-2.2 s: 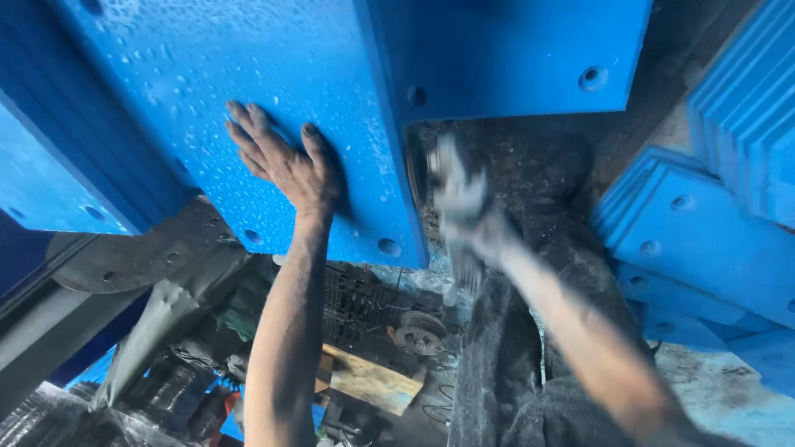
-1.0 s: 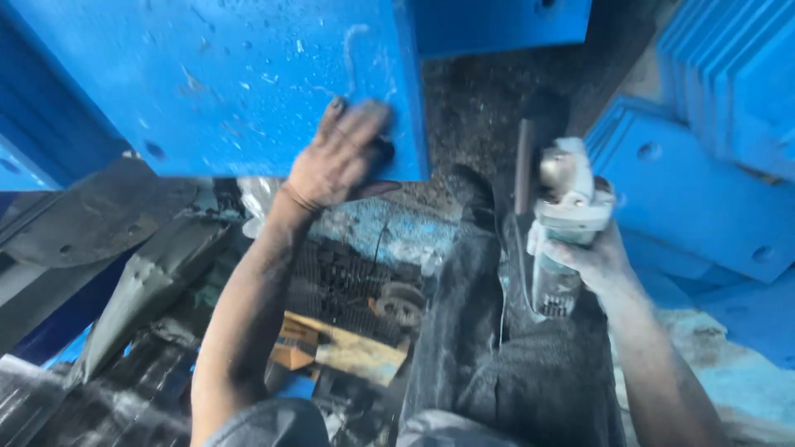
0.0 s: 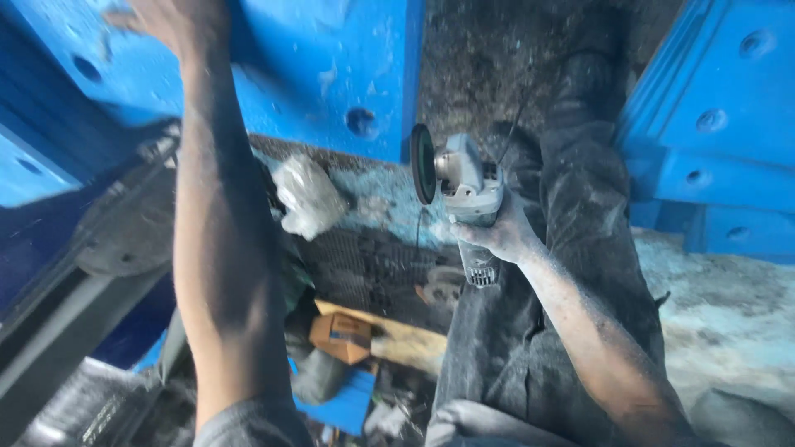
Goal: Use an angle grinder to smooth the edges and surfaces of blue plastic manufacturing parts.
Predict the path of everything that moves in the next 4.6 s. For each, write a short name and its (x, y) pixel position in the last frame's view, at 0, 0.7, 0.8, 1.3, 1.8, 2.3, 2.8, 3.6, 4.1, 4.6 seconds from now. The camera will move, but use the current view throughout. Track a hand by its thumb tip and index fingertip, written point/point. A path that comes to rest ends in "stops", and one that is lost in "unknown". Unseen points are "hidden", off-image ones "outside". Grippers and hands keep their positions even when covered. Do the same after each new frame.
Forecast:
grey angle grinder: (470, 201) outside (485, 82) (509, 219) (619, 176) (616, 188) (509, 178) (493, 90) (482, 50) (498, 202)
wet blue plastic plate: (248, 43) (248, 43) (248, 43) (248, 43) outside (214, 19) (256, 45) outside stops
right hand: (458, 234)/(460, 196) outside (462, 124)/(469, 65) (496, 246)/(499, 199) (591, 207)/(593, 160) (589, 222)/(585, 171) (495, 225)/(517, 156) (478, 149)/(492, 73) (466, 107)/(465, 30) (493, 238)/(499, 184)

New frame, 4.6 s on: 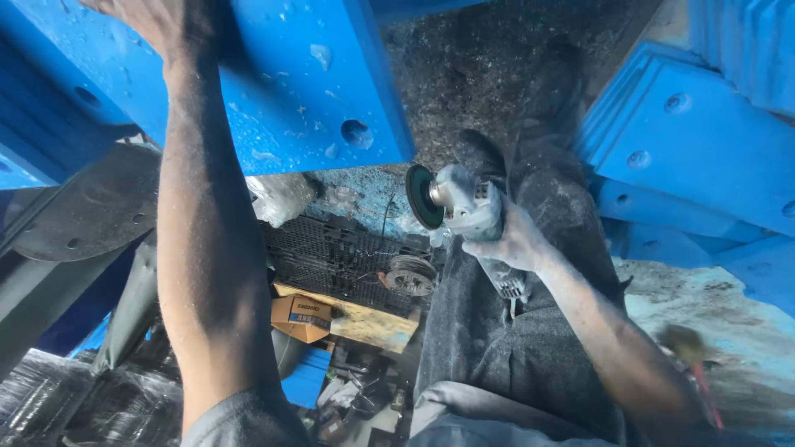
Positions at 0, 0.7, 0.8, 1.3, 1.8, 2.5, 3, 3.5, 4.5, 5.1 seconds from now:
grey angle grinder: (473, 215) outside outside outside outside (492, 176) (513, 198) (541, 183) (481, 179) outside
wet blue plastic plate: (242, 56) (242, 56) (242, 56) (242, 56) (242, 56) (242, 56) (242, 56) (189, 28) (225, 27) (225, 27)
right hand: (468, 250)/(475, 196) (431, 31)/outside outside outside outside (481, 213)/(484, 170) (497, 230)/(500, 184) (516, 208)/(523, 166) (466, 218)/(489, 153) outside

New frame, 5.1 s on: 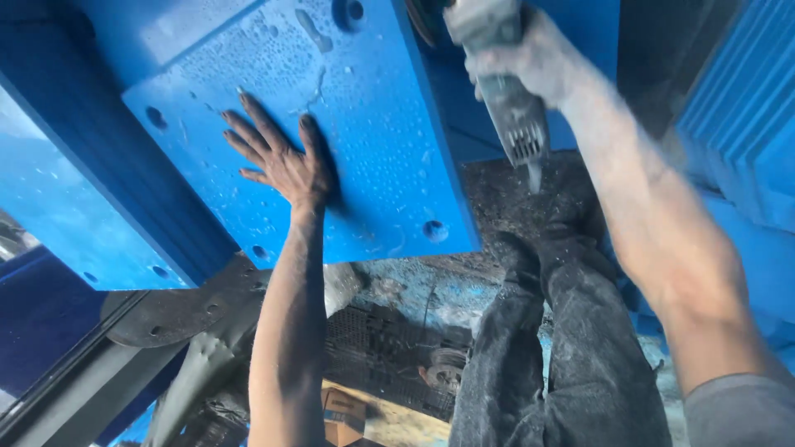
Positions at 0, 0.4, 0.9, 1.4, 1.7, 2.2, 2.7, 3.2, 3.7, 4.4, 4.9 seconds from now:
grey angle grinder: (497, 50) (517, 134) (543, 283) (562, 277) (534, 189) (502, 103) (553, 279) (591, 312) (660, 330) (688, 317) (697, 322)
wet blue plastic plate: (304, 130) (304, 130) (304, 130) (304, 130) (304, 130) (304, 130) (304, 130) (304, 130) (303, 148) (302, 136) (358, 138)
left hand: (308, 116)/(242, 97) (312, 124)/(248, 105) (296, 118)/(242, 99) (281, 121)/(232, 110) (293, 124)/(232, 111) (308, 129)/(240, 113) (285, 136)/(234, 127) (287, 134)/(237, 126) (311, 138)/(251, 124) (238, 223)/(218, 229) (322, 269)/(303, 263)
right hand: (474, 72)/(468, 44) (505, 167)/(498, 121) (535, 314)/(534, 268) (551, 310)/(563, 250) (521, 221)/(519, 167) (469, 89)/(469, 74) (546, 317)/(543, 258) (584, 355)/(580, 299) (642, 358)/(643, 314) (662, 335)/(663, 299) (672, 348)/(671, 301)

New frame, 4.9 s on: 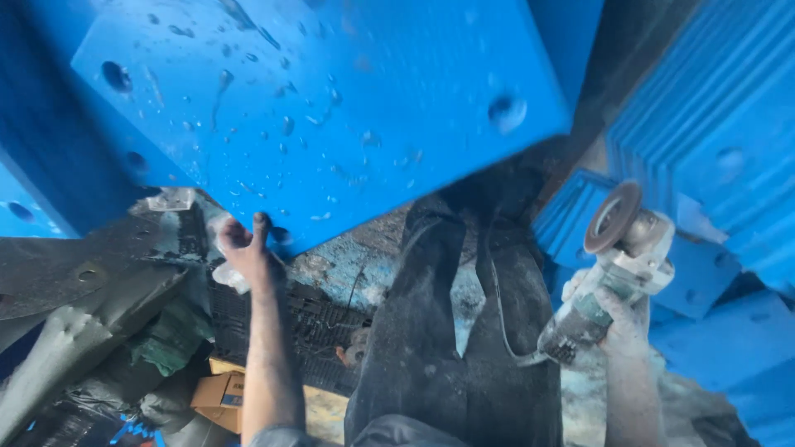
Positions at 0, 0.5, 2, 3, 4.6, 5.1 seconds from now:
grey angle grinder: (621, 273) (627, 299) (617, 303) (545, 298) (549, 306) (449, 299)
wet blue plastic plate: (311, 87) (300, 82) (446, 13) (385, 216) stops
smooth blue plastic plate: (68, 81) (68, 81) (68, 81) (122, 220) (228, 243) (237, 161)
left hand: (261, 216)/(237, 210) (385, 191)/(365, 183) outside (278, 193)/(228, 180) (413, 232)/(391, 235) unknown
right hand: (600, 296)/(600, 257) (601, 315)/(608, 273) (604, 320)/(597, 296) (536, 321)/(534, 293) (536, 329)/(531, 309) (438, 333)/(461, 284)

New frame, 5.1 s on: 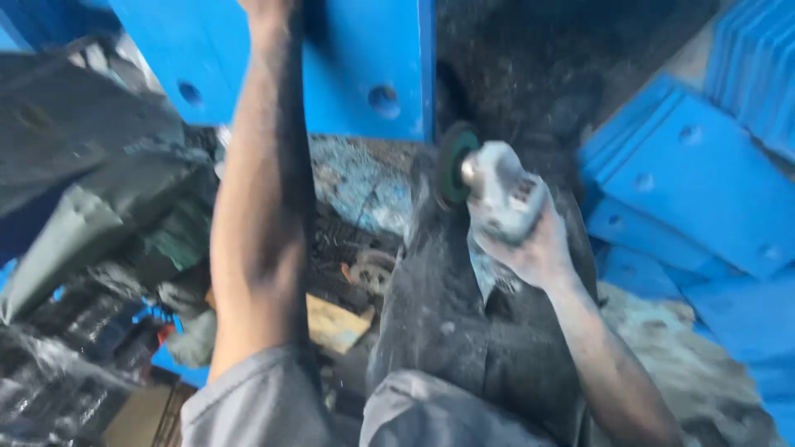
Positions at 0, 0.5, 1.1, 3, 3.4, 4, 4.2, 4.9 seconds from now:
grey angle grinder: (499, 205) (485, 144) outside (503, 243) (600, 238) (629, 217) (654, 200) (547, 212)
right hand: (480, 243)/(516, 189) (457, 184)/(510, 137) outside (487, 258)/(490, 223) (592, 255)/(588, 214) (617, 240)/(606, 196) (644, 226)/(611, 198) (524, 244)/(573, 204)

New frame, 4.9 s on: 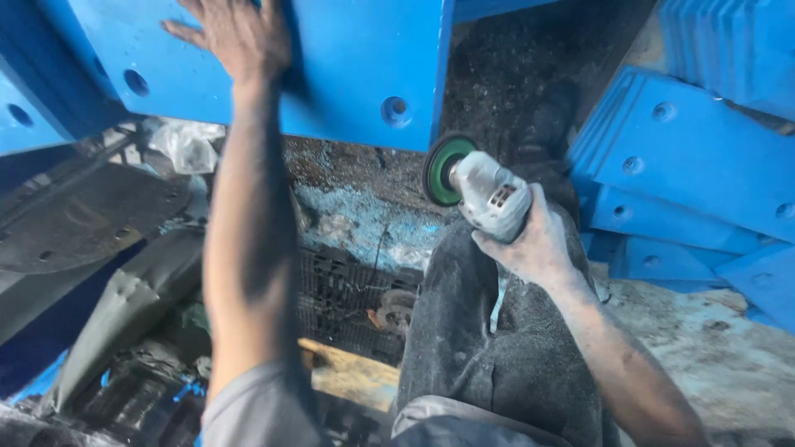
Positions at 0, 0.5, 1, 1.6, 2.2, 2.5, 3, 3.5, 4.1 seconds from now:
grey angle grinder: (491, 201) (517, 8) (483, 170) (504, 100) (525, 174) (534, 205) (517, 90) (534, 63) (578, 222)
left hand: outside (283, 12)/outside outside (283, 16)/outside outside outside outside (258, 9)/outside (405, 6)/outside
right hand: (476, 235)/(514, 189) (478, 58)/outside (511, 150)/(476, 142) (485, 130)/(490, 86) (500, 178)/(512, 127) (521, 229)/(521, 196) (499, 125)/(513, 65) (501, 143)/(513, 85) (558, 232)/(565, 210)

